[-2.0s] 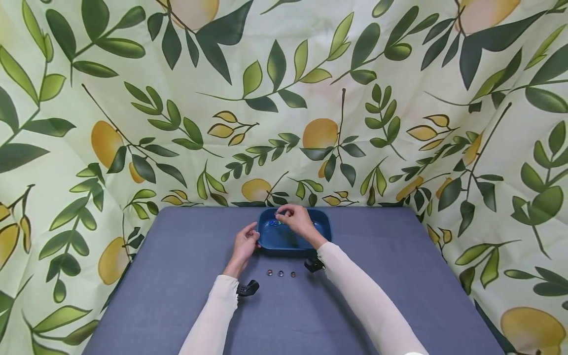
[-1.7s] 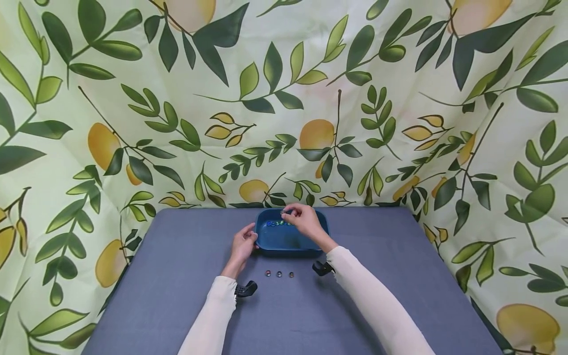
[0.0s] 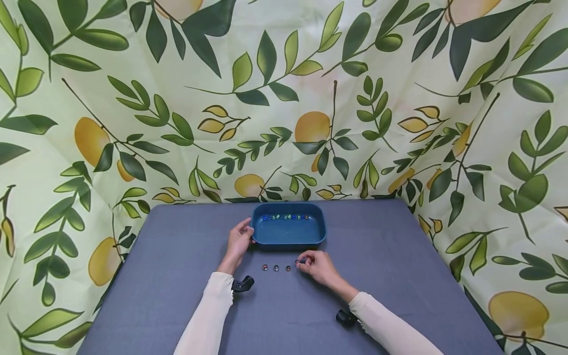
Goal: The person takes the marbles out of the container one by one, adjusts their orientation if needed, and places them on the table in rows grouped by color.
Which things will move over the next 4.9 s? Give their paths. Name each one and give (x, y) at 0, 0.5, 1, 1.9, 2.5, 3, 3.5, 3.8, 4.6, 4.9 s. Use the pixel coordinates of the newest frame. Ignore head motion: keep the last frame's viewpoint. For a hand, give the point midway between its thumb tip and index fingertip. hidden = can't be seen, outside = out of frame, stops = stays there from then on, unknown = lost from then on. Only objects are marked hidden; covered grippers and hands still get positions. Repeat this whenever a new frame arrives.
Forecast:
left hand: (253, 224) (253, 224) (253, 225) (253, 225) (252, 225) (253, 225) (269, 213) (289, 209) (310, 213) (310, 217)
right hand: (300, 266) (300, 271) (306, 266) (330, 224) stops

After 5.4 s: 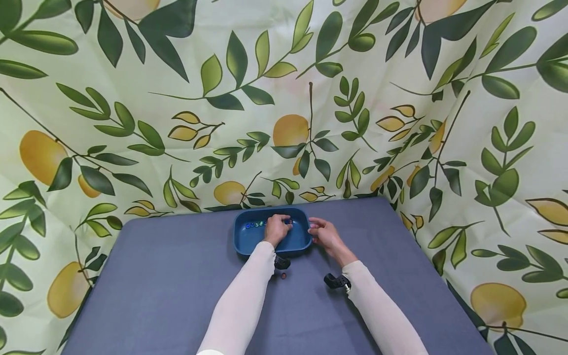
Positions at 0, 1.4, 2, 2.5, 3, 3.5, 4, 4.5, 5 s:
red glass marble: hidden (297, 230) (296, 222) (299, 224) (301, 251) (297, 265) (294, 270) stops
left hand: (293, 222) (303, 230) (302, 221) (304, 224) (306, 252) (301, 269) (298, 273) stops

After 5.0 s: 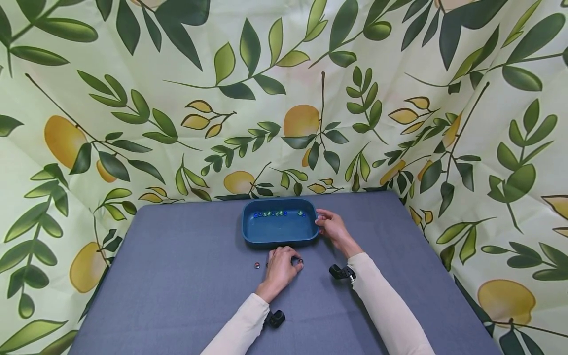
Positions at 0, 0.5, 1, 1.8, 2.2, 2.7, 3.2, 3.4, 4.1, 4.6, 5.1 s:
left hand: (304, 264) (300, 257) (270, 228) (240, 219) (242, 221) stops
right hand: (320, 216) (319, 217) (319, 217) (320, 217) (319, 216) (321, 212) (311, 202) (297, 202) (263, 211) (257, 215) (257, 217)

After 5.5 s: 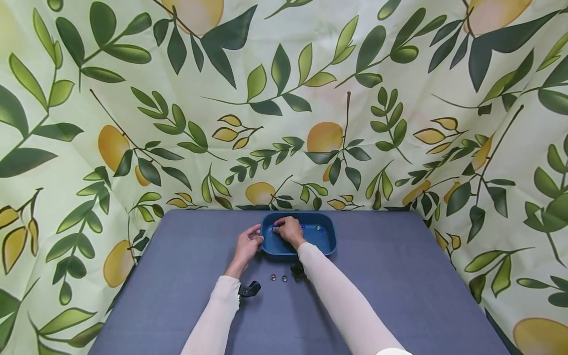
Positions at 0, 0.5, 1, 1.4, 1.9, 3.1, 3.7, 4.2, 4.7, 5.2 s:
blue glass marble: (274, 229) (277, 223) (281, 218) (285, 229) (285, 254) (274, 287) stops
right hand: (276, 228) (279, 223) (281, 217) (284, 229) (286, 257) (275, 291) (274, 293) (280, 287) (297, 253) (300, 224)

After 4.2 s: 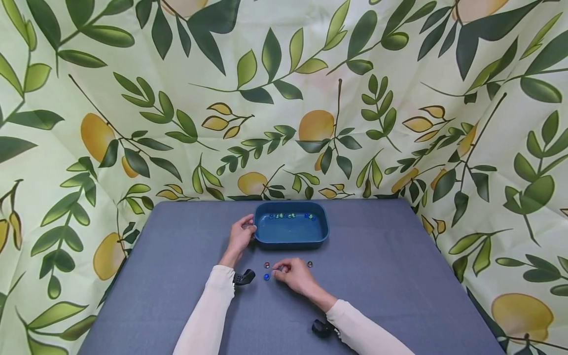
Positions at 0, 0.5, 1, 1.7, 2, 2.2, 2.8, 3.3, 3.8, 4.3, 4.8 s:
blue glass marble: (272, 216) (272, 216) (272, 216) (272, 216) (272, 216) (272, 216) (272, 216) (272, 219) (274, 214) (276, 213) (281, 228)
right hand: (274, 275) (290, 241) (292, 213) (275, 212) (275, 215) (273, 216) (273, 219) (272, 220) (275, 216) (278, 214) (282, 230)

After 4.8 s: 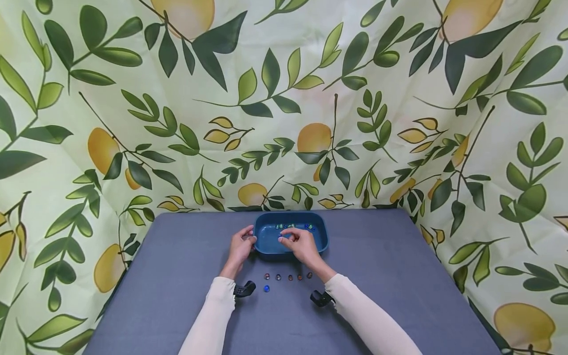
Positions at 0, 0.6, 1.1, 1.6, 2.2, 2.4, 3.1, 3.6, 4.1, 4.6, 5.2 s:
blue glass marble: (280, 237) (282, 258) (280, 278) (279, 285) stops
right hand: (281, 239) (284, 262) (281, 282) (281, 288) (280, 292) (280, 291) (293, 270) (301, 238) (296, 219) (289, 219) (288, 222)

